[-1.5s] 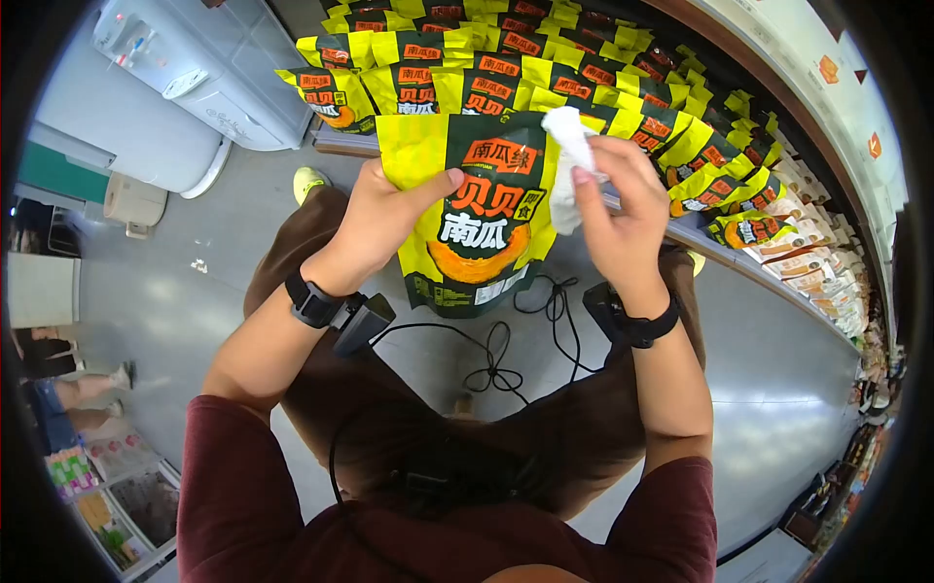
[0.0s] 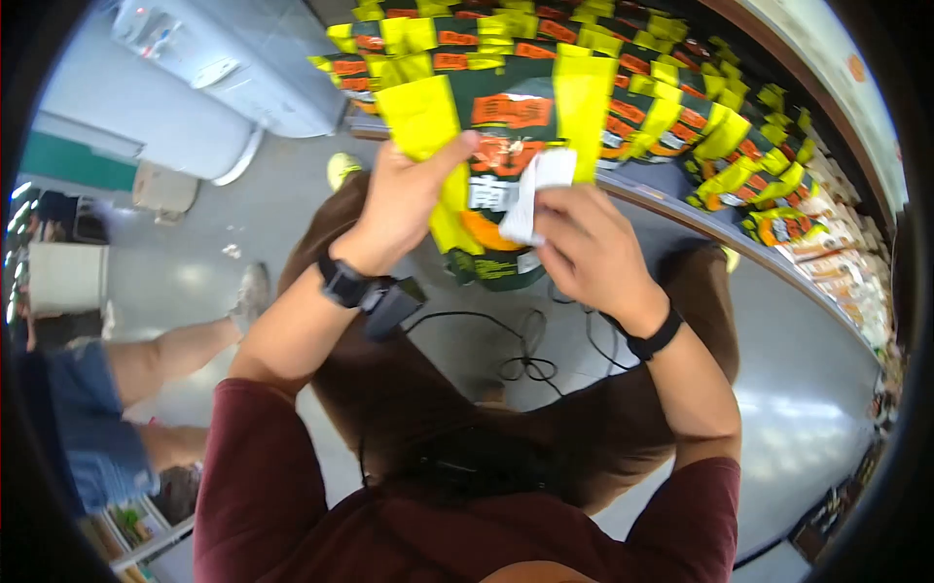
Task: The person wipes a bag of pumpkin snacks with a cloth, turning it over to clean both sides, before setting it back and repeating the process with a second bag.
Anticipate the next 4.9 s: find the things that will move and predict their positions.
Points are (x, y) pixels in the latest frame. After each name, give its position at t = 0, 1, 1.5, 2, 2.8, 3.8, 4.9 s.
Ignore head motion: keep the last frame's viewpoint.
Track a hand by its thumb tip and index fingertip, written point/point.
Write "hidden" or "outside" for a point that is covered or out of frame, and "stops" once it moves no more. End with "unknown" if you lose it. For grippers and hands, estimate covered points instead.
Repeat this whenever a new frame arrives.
yellow and green pumpkin snack bag: (499, 168) (518, 171) (498, 155) (492, 135) (544, 126) (481, 103) (464, 96)
white wiping cloth: (537, 189) (582, 171) (592, 177) (625, 186) (662, 182) (513, 162) (525, 157)
left hand: (474, 137)/(478, 125) (488, 138)/(493, 117) (466, 127)/(466, 101) (428, 101)/(436, 72) (500, 178)/(525, 128) (473, 141)/(474, 118) (471, 129)/(472, 105)
right hand: (556, 238)/(544, 217) (592, 198)/(594, 176) (604, 184)/(605, 162) (622, 175)/(618, 143) (636, 163)/(622, 144) (542, 228)/(530, 197) (544, 223)/(531, 174)

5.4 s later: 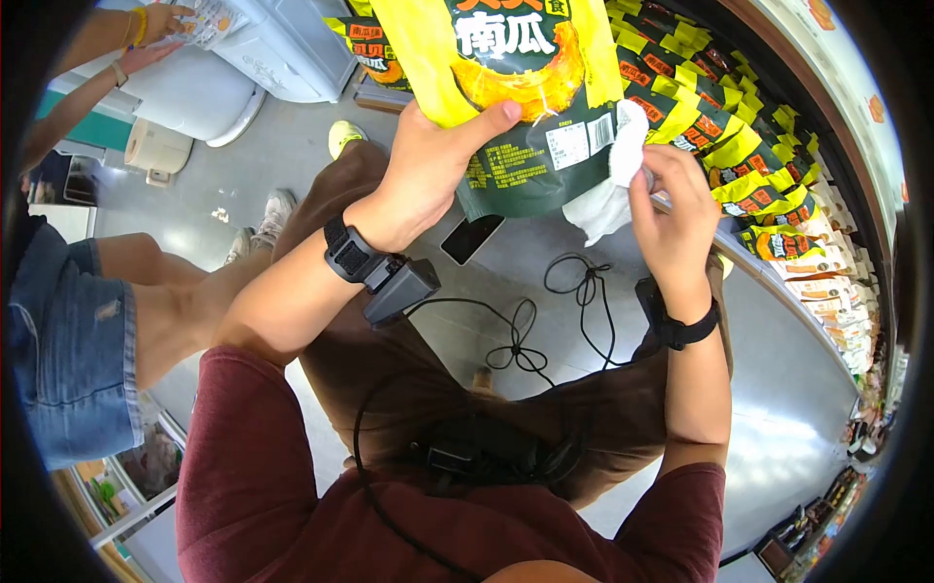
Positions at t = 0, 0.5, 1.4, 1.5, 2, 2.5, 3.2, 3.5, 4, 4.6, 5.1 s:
yellow and green pumpkin snack bag: (511, 66) (508, 76) (508, 74) (509, 71) (465, 59) (490, 61) (486, 69) (483, 75) (505, 88) (509, 100) (507, 97)
white wiping cloth: (613, 178) (585, 175) (524, 168) (517, 178) (543, 213) (616, 166) (569, 158) (546, 181) (528, 202) (517, 217) (546, 180)
left hand: (517, 108)/(508, 73) (516, 107)/(514, 78) (522, 120)/(531, 102) (518, 120)/(524, 99) (481, 87)/(482, 66) (493, 87)/(511, 71) (482, 87)/(499, 74) (482, 88)/(500, 80) (491, 97)/(513, 92) (496, 112)/(514, 109) (494, 106)/(513, 103)
right hand: (637, 175)/(643, 156) (587, 193)/(586, 167) (523, 229)/(513, 206) (517, 233)/(506, 210) (549, 237)/(542, 225) (634, 151)/(636, 130) (541, 223)/(536, 187) (533, 242)/(517, 216) (513, 266)/(511, 251) (505, 269)/(500, 248) (526, 249)/(535, 213)

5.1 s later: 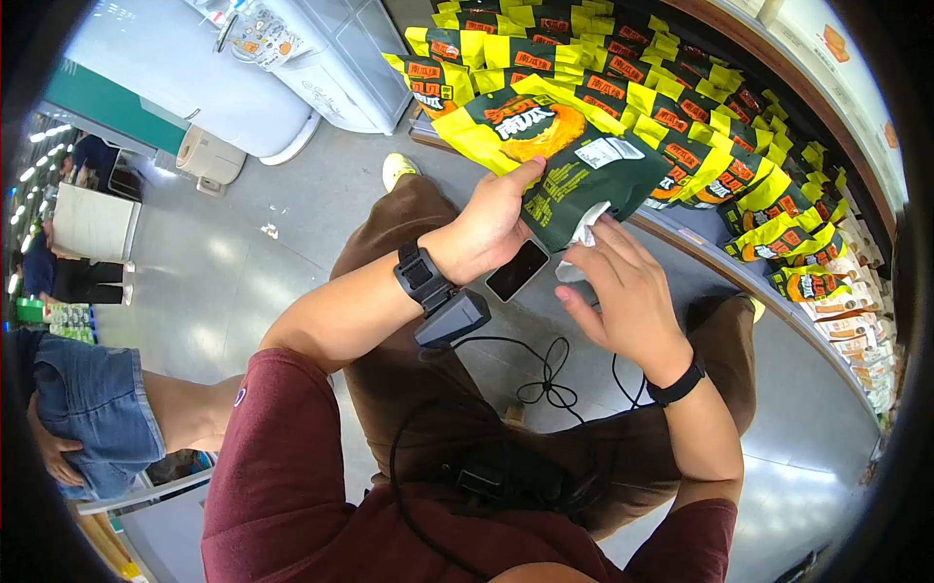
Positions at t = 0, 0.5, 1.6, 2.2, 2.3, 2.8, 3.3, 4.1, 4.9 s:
yellow and green pumpkin snack bag: (555, 150) (540, 143) (559, 151) (547, 140) (558, 143) (567, 150) (553, 143) (556, 133) (562, 109)
white wiping cloth: (587, 230) (617, 195) (664, 195) (737, 172) (700, 185) (695, 241) (634, 232) (611, 256) (615, 281)
left hand: (543, 159)/(560, 155) (534, 150)/(550, 145) (547, 160)/(559, 147) (532, 148)/(546, 135) (535, 148)/(552, 139) (548, 157)/(569, 145) (541, 157)/(559, 143) (545, 156)/(552, 133) (533, 164)/(551, 128)
right hand: (566, 291)/(576, 259) (592, 255)/(612, 216) (665, 227)/(660, 202) (740, 210)/(741, 188) (720, 207)/(720, 180) (722, 207)/(703, 175) (665, 204)/(661, 196) (646, 214)/(635, 202) (648, 243)/(661, 207)

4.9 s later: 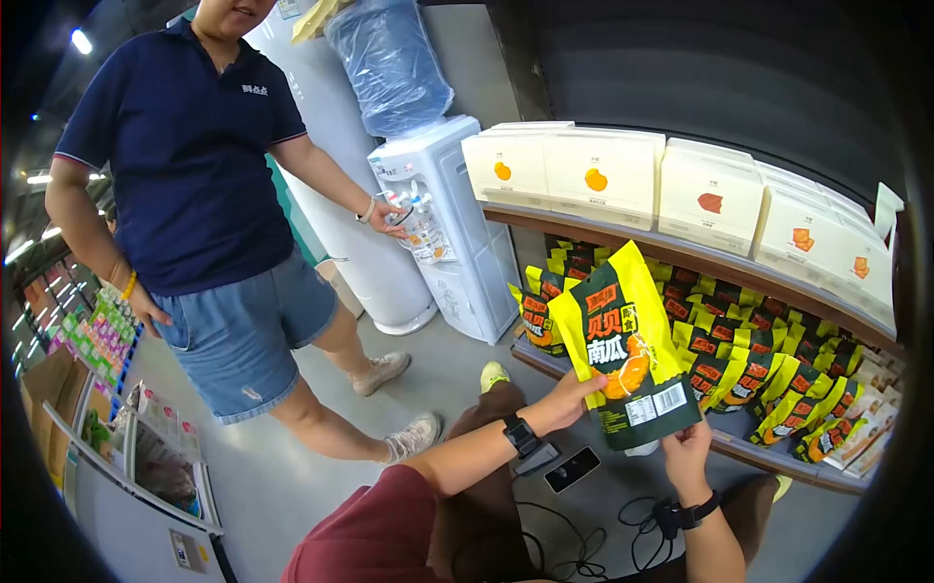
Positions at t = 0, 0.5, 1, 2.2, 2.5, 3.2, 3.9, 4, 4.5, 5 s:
yellow and green pumpkin snack bag: (625, 347) (612, 351) (619, 358) (620, 388) (618, 378) (606, 355) (613, 354) (621, 357) (630, 367) (637, 372)
white wiping cloth: (644, 447) (643, 446) (635, 446) (641, 420) (625, 422) (654, 384) (658, 372) (671, 368) (674, 361) (656, 372)
left hand: (605, 377)/(618, 358) (601, 369)/(609, 348) (598, 365)/(612, 361) (608, 368)/(630, 392) (602, 364)/(631, 376) (596, 377)/(608, 369) (609, 387)/(620, 364) (612, 396)/(624, 372) (622, 411)/(636, 387) (624, 419)/(639, 394)
right hand: (666, 423)/(675, 401) (659, 427)/(666, 412) (653, 426)/(652, 415) (637, 447)/(637, 436) (626, 454)/(621, 434) (648, 418)/(649, 388) (634, 427)/(657, 377) (645, 417)/(668, 372) (641, 412)/(669, 365) (625, 435)/(654, 383)

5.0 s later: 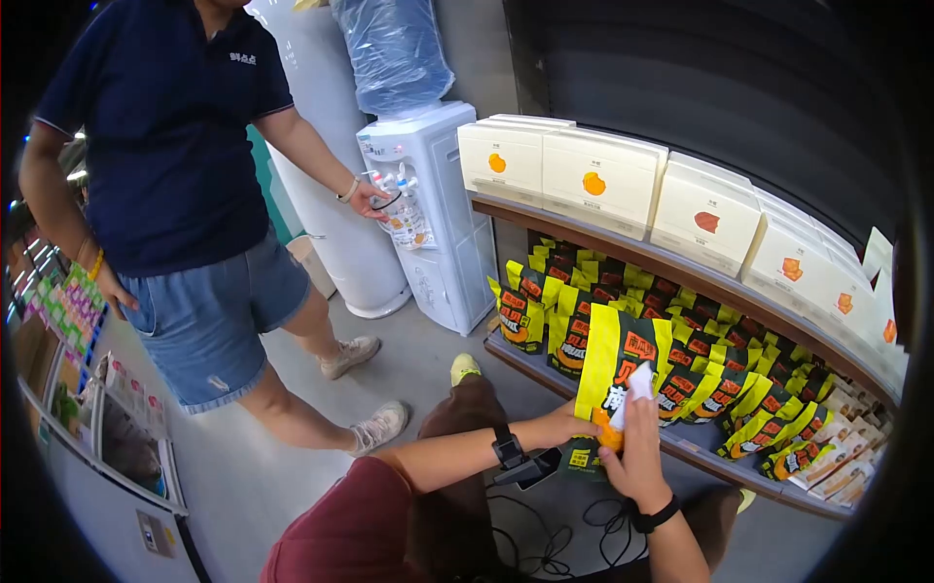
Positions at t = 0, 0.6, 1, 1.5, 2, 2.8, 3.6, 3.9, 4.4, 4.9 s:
yellow and green pumpkin snack bag: (616, 382) (613, 391) (608, 399) (616, 401) (615, 416) (619, 404) (614, 410) (604, 385) (606, 382) (606, 393)
white wiping cloth: (638, 386) (635, 384) (630, 388) (619, 392) (638, 385) (623, 403) (656, 384) (634, 390) stops
left hand: (600, 428)/(616, 403) (611, 441)/(622, 384) (606, 450)/(623, 400) (603, 452)/(622, 404) (597, 462)/(624, 403) (588, 459)/(619, 420) (594, 456)/(617, 428) (580, 432)/(598, 405) (575, 429)/(589, 405) (585, 433)/(605, 405)
right hand: (602, 446)/(635, 396) (598, 446)/(626, 399) (586, 451)/(617, 407) (582, 453)/(610, 406) (600, 435)/(633, 388) (593, 458)/(619, 410) (613, 435)/(645, 392) (600, 438)/(632, 394) (594, 448)/(629, 400) (595, 444)/(623, 398)

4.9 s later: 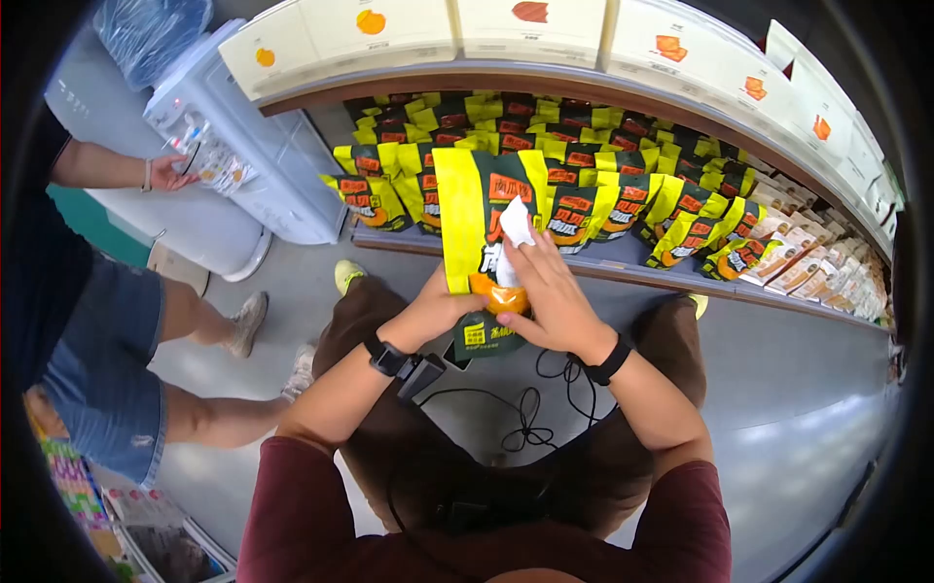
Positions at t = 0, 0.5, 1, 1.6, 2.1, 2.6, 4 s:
yellow and green pumpkin snack bag: (489, 245) (495, 238) (426, 201) (422, 206) (438, 208) (473, 220) (490, 228)
white wiping cloth: (514, 230) (549, 197) (556, 237) (503, 308) (561, 277) (555, 282) (569, 309)
left hand: (486, 303)/(495, 259) (487, 297)/(497, 249) (433, 244)/(434, 202) (436, 246)/(432, 207) (452, 266)/(441, 215) (471, 286)/(468, 226) (478, 274)/(477, 232)
right hand: (500, 314)/(510, 243) (521, 282)/(543, 209) (576, 251)/(562, 230) (525, 306)/(509, 300) (570, 265)/(557, 255) (558, 260)/(545, 248) (546, 265)/(550, 268)

